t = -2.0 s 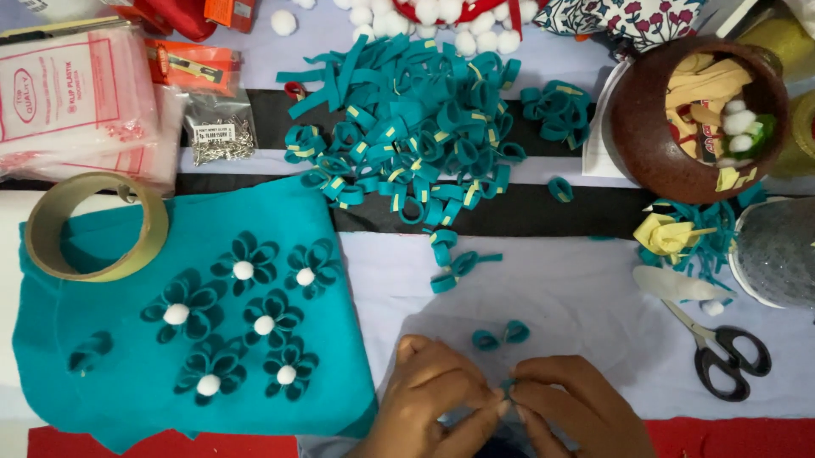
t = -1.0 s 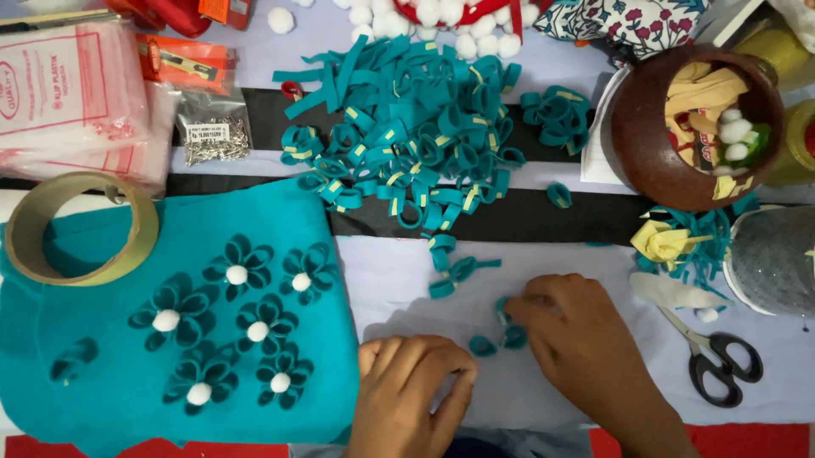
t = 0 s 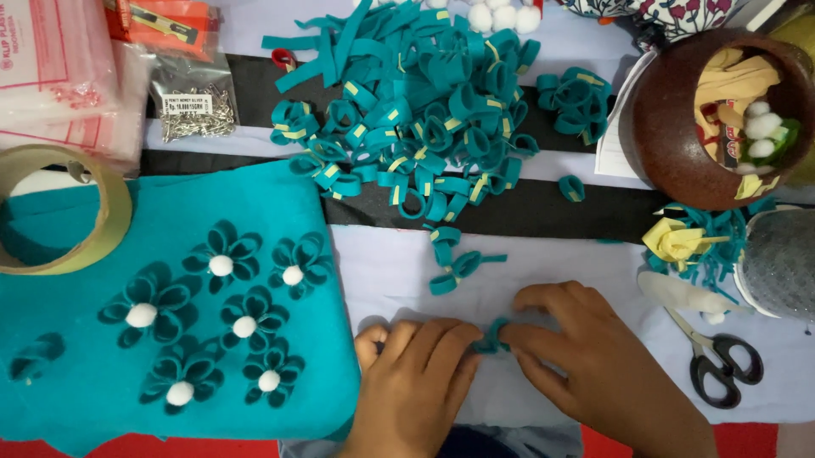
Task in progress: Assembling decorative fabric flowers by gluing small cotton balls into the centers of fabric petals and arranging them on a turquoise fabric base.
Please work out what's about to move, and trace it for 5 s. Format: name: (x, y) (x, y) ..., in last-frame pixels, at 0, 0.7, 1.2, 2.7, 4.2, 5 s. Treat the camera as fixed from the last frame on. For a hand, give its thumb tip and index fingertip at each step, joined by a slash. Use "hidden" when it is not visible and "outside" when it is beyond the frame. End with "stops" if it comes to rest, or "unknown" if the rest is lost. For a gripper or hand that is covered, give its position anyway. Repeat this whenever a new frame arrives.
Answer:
small white glue bottle: (680, 294) (680, 294) (680, 294) (633, 413) (645, 423) (644, 429)
teal fabric petal loop: (484, 345) (486, 346) (495, 346) (544, 411) (557, 414) (560, 415)
left hand: (476, 355)/(476, 336) (476, 357)/(483, 332) (487, 364)/(490, 331) (521, 402)/(528, 415) (526, 416)/(543, 416) (523, 414)/(545, 413)
right hand: (517, 353)/(501, 340) (545, 356)/(536, 336) (562, 375)/(559, 354) (648, 428)/(644, 385) (665, 436)/(655, 388) (664, 442)/(654, 391)

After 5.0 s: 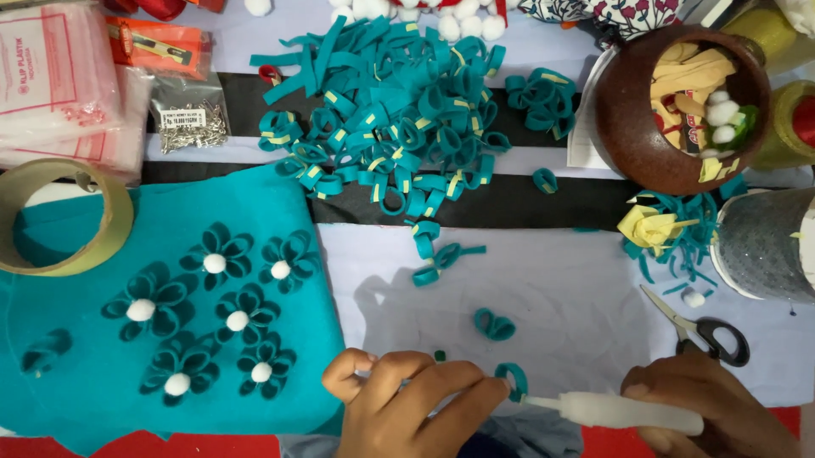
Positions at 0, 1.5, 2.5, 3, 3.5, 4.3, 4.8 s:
small white glue bottle: (624, 412) (625, 412) (629, 400) (630, 338) (613, 315) (612, 308) (612, 308)
teal fabric petal loop: (512, 380) (514, 382) (505, 377) (465, 343) (463, 339) stops
left hand: (480, 383)/(504, 384) (490, 394)/(505, 387) (480, 377)/(498, 387) (443, 346)/(457, 348) (448, 353)/(455, 346) (442, 343)/(457, 346) (442, 340)/(459, 349)
right hand: (645, 425)/(631, 374) (646, 430)/(632, 376) (648, 403)/(630, 368) (629, 357)/(634, 326) (590, 330)/(627, 306) (503, 343)/(489, 321) (520, 339)/(508, 325)

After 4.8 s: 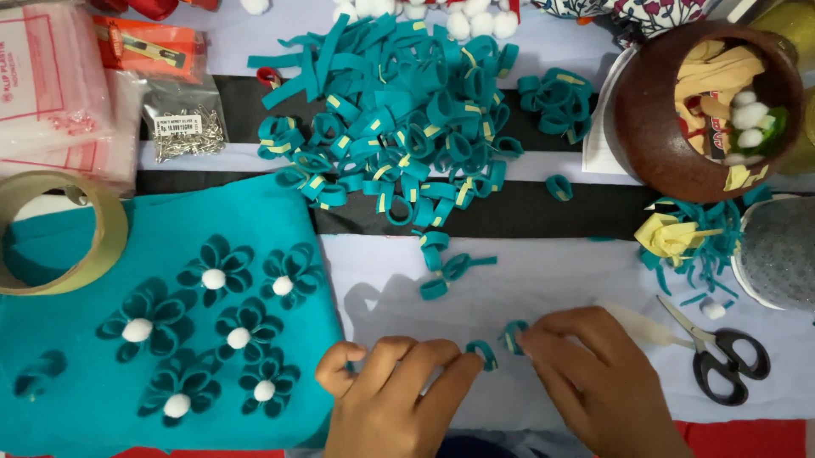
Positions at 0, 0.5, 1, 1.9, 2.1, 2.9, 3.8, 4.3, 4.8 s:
teal fabric petal loop: (513, 337) (514, 366) (512, 370) (519, 370) (521, 373) (527, 373) (534, 381) stops
teal fabric petal loop: (481, 355) (489, 366) (493, 369) (498, 367) (500, 369) (505, 376) (508, 377) (507, 381) (505, 388)
left hand: (453, 358)/(472, 367) (457, 367)/(477, 390) (459, 368)/(484, 396) (480, 376)/(472, 352) (488, 381)/(488, 341) (505, 388)/(500, 359) (508, 399)/(503, 352) (510, 403)/(507, 361) (506, 399)/(502, 370)
right hand: (534, 352)/(520, 338) (534, 389)/(518, 376) (536, 389)/(515, 379) (534, 389)/(528, 376) (535, 390)/(527, 378) (527, 393)/(523, 383) (532, 396)/(531, 386) stops

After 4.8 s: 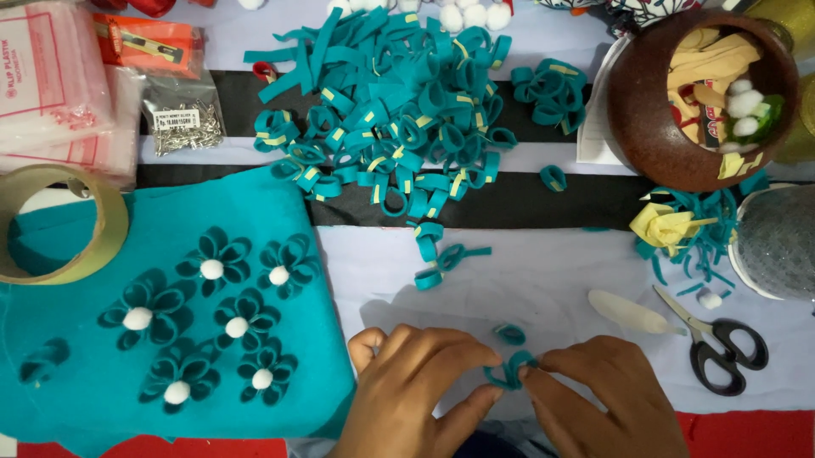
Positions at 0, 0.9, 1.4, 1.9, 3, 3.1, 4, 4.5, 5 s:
teal fabric petal loop: (521, 368) (519, 370) (527, 369) (530, 370) (531, 375) (529, 374) (506, 330) (487, 314) (491, 320)
teal fabric petal loop: (498, 375) (497, 377) (504, 376) (505, 370) (505, 386) (505, 383) (466, 322) stops
left hand: (499, 386)/(495, 358) (503, 386)/(496, 363) (503, 388)/(492, 366) (492, 395)/(500, 390) (502, 397)/(500, 367) (501, 397)/(500, 364) (452, 337)/(450, 328) (457, 325)/(456, 313) (460, 330)/(458, 311)
right hand: (527, 385)/(523, 377) (523, 385)/(520, 378) (533, 390)/(529, 378) (539, 385)/(533, 382) (536, 389)/(533, 385) (534, 388)/(531, 383) (518, 344)/(515, 324) (494, 337)/(488, 316) (502, 349)/(497, 323)

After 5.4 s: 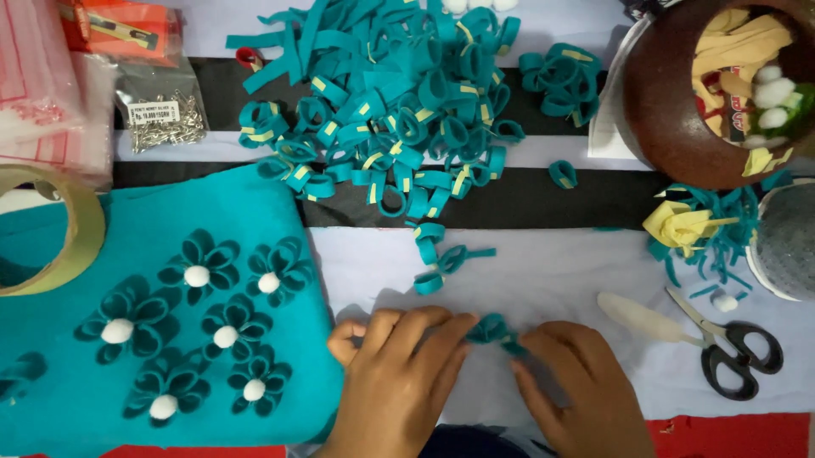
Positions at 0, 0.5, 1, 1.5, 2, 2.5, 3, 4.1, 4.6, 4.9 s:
small white glue bottle: (642, 318) (642, 318) (642, 318) (642, 318) (642, 318) (642, 318) (642, 318) (642, 318) (640, 318) (663, 392)
teal fabric petal loop: (512, 345) (513, 331) (527, 395) (540, 414) (554, 432) (551, 416) (551, 432) (557, 432) (551, 419) (549, 418)
left hand: (462, 343)/(473, 315) (460, 351)/(475, 349) (516, 409)/(506, 382) (524, 418)/(524, 418) (540, 421)/(542, 435) (549, 434)/(553, 450) outside/(560, 457) (545, 435)/(539, 429) (537, 423)/(534, 423) (525, 419)/(533, 425)
right hand: (516, 368)/(521, 339) (515, 365)/(516, 341) (538, 411)/(534, 392) (581, 414)/(593, 407) (566, 433)/(554, 401) (564, 433)/(552, 394) (551, 440)/(560, 428) (562, 428)/(574, 411) (621, 324)/(650, 316) (648, 397)/(652, 366)

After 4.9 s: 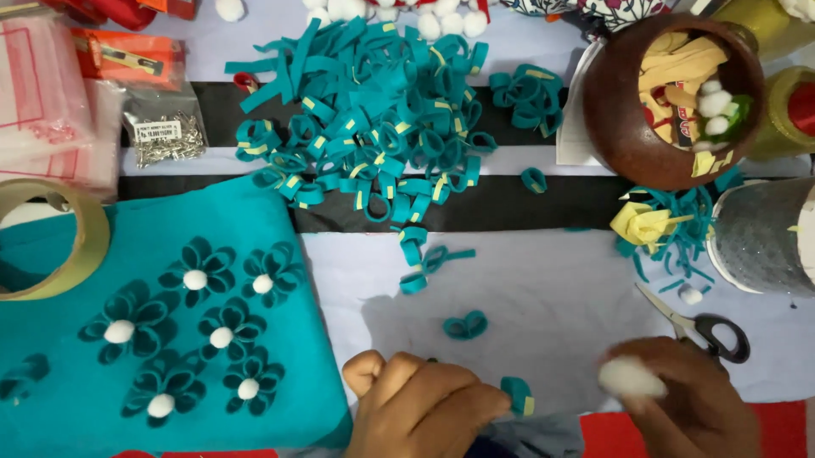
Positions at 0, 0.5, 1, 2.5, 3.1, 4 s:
small white glue bottle: (630, 379) (637, 406) (633, 410) (639, 423) (659, 361) (606, 327)
teal fabric petal loop: (517, 396) (521, 393) (522, 396) (522, 396) (518, 394) (498, 382)
left hand: (494, 395)/(506, 406) (484, 402)/(509, 403) (491, 404)/(511, 403) (483, 407)/(510, 404) (488, 388)/(507, 400) (490, 386)/(485, 387)
right hand: (619, 386)/(622, 357) (663, 411)/(641, 373) (656, 418)/(636, 377) (659, 428)/(640, 385) (671, 371)/(652, 349) (583, 334)/(608, 323)

